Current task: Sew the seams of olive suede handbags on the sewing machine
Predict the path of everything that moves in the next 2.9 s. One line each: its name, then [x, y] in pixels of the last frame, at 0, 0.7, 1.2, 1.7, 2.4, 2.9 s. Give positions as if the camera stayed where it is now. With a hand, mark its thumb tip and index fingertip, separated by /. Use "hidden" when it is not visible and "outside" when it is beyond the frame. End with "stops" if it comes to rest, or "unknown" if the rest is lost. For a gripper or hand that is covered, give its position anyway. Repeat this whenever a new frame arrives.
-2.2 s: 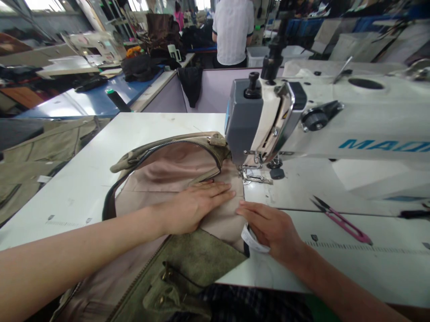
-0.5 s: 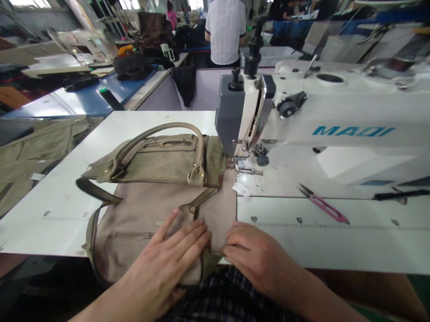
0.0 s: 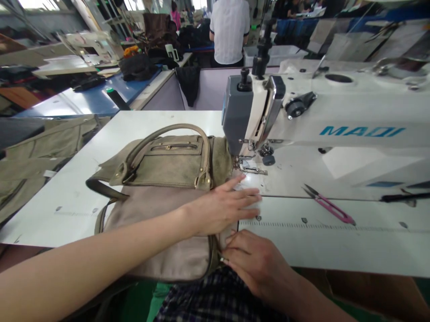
olive suede handbag with beige lining: [168, 197] [172, 196] [174, 183] [174, 185] [182, 172] [184, 155]
left hand: [244, 218]/[259, 212] [230, 201]/[240, 186] [232, 185]/[236, 173] [199, 248]/[228, 207] [214, 202]/[228, 196] [216, 179]/[229, 173]
right hand: [228, 256]/[223, 265] [237, 248]/[231, 257] [239, 220]/[230, 222] [240, 217]/[231, 218] [244, 211]/[230, 204] [242, 197]/[233, 180]

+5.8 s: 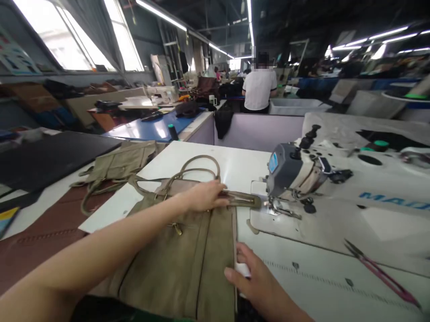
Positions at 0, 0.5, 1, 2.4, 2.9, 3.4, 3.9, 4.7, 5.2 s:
olive suede handbag with beige lining: [180, 243] [179, 251] [174, 249] [181, 241] [178, 242] [178, 240] [175, 240] [214, 233] [212, 229]
left hand: [225, 198]/[228, 185] [223, 202]/[220, 200] [211, 203]/[199, 206] [237, 204]/[233, 198] [238, 205]/[234, 197] [238, 206]/[235, 198] [237, 207]/[234, 202] [265, 199]/[263, 192] [265, 197]/[263, 193]
right hand: [225, 264]/[222, 246] [238, 214]/[241, 199] [221, 183]/[219, 193] [247, 255]/[238, 247] [241, 250]/[231, 249] [244, 264]/[227, 259] [235, 283]/[220, 279] [281, 266]/[263, 258] [284, 264]/[265, 257]

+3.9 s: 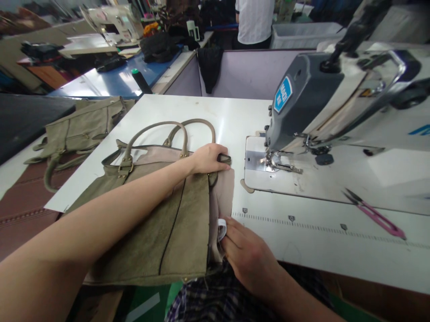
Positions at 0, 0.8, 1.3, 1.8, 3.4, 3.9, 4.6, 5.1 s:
olive suede handbag with beige lining: [153, 213] [201, 200] [198, 197] [208, 181] [216, 203] [202, 221] [203, 215] [201, 213]
left hand: [228, 169]/[224, 164] [260, 158]/[258, 150] [260, 155]/[258, 150] unknown
right hand: [226, 247]/[210, 243] [276, 226]/[256, 220] [280, 223]/[259, 219] [276, 214]/[257, 215] [273, 234]/[254, 227] [275, 263]/[258, 249] [286, 256]/[274, 243] [277, 249]/[260, 237]

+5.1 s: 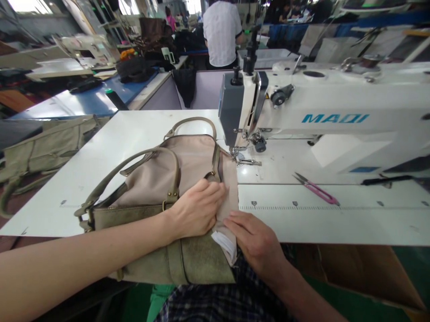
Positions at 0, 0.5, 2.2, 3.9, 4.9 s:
olive suede handbag with beige lining: [168, 207] [170, 203] [162, 181] [171, 183] [171, 191]
left hand: [218, 210]/[231, 189] [213, 192]/[227, 185] unknown
right hand: [235, 227]/[224, 222] [236, 232]/[221, 226] [237, 186]/[224, 182] [242, 180]/[231, 164] [235, 203]/[227, 204]

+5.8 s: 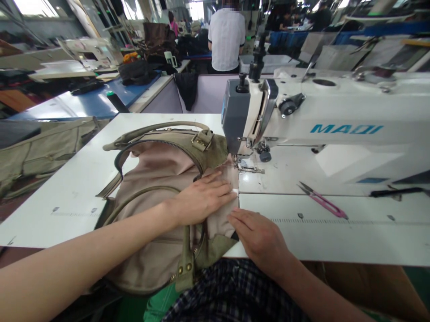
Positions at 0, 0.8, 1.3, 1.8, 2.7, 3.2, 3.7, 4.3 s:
olive suede handbag with beige lining: [168, 199] [174, 183] [180, 177] [180, 178] [183, 166] [184, 156] [185, 143] [85, 236]
left hand: [223, 202]/[238, 197] [216, 179]/[234, 172] [232, 255]/[232, 231] [216, 235]/[236, 220] [217, 204]/[230, 200] [220, 181]/[229, 179] [207, 165]/[218, 154] [165, 207]/[167, 188]
right hand: [241, 224]/[227, 220] [242, 196]/[230, 192] [243, 198]/[228, 198] [241, 220]/[233, 218] [243, 204]/[230, 201] [241, 192]/[231, 179] [242, 192]/[233, 179] [187, 188]/[179, 175]

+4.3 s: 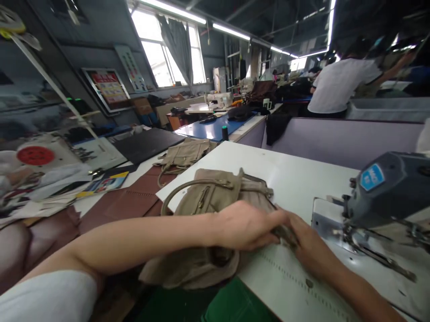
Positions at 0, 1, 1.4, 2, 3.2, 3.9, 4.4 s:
olive suede handbag with beige lining: [208, 224] [239, 231] [225, 217] [229, 241] [220, 249] [230, 252] [230, 251]
left hand: [277, 242]/[280, 224] [238, 192]/[232, 191] [277, 216]/[276, 204] [281, 210]/[264, 202] [272, 207]/[266, 201] [298, 242]/[293, 223] [299, 245]/[295, 223]
right hand: [284, 229]/[276, 212] [284, 274]/[278, 240] [251, 247]/[242, 242] [285, 302]/[268, 296] [296, 201]/[293, 203] [323, 307]/[304, 275] [332, 297]/[305, 280]

